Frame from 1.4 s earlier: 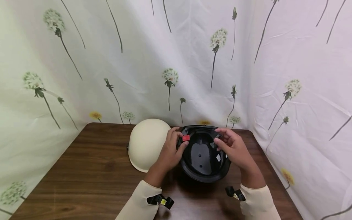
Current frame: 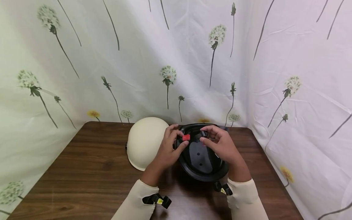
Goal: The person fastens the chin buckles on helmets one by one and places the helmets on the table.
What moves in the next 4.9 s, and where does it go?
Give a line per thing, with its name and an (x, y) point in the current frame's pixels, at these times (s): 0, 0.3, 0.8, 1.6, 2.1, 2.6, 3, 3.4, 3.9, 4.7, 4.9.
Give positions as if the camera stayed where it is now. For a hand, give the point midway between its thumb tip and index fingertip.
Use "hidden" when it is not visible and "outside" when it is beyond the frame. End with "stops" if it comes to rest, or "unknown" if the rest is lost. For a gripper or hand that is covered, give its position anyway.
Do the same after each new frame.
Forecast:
left hand: (179, 139) (179, 140) (180, 140) (182, 143) (182, 143) (183, 144) (184, 144) (183, 143) (180, 143) stops
right hand: (193, 135) (191, 137) (189, 139) (188, 141) (187, 142) (186, 144) (187, 144) (192, 142) (203, 134) (212, 134) (212, 136)

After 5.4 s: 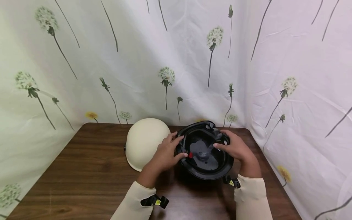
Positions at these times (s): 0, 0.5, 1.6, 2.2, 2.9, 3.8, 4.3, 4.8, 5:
black helmet: (205, 151) (208, 149) (208, 149) (209, 150) (216, 149) (219, 147) stops
left hand: (178, 145) (182, 149) (184, 153) (183, 151) (191, 153) (193, 142) (200, 128) (212, 120) (213, 120)
right hand: (210, 137) (211, 134) (208, 137) (211, 137) (218, 136) (220, 132) stops

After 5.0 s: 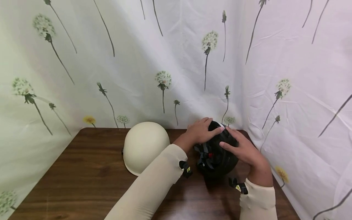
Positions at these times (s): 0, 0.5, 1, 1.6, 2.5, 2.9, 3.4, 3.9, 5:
black helmet: (217, 150) (214, 149) (212, 148) (209, 147) (204, 146) (205, 147) (204, 148) (203, 150) (200, 153)
left hand: (209, 122) (202, 121) (195, 122) (191, 123) (183, 124) (193, 121) (199, 126) (196, 133) (188, 140)
right hand: (217, 134) (210, 132) (206, 137) (201, 139) (191, 141) (190, 141) (197, 143) (206, 145) (199, 148)

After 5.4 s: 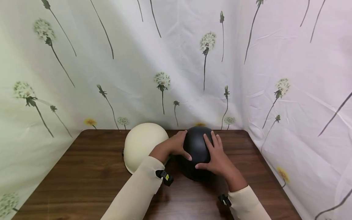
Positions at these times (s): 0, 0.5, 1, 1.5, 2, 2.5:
left hand: (183, 143) (182, 143) (181, 143) (180, 144) (180, 148) (180, 153)

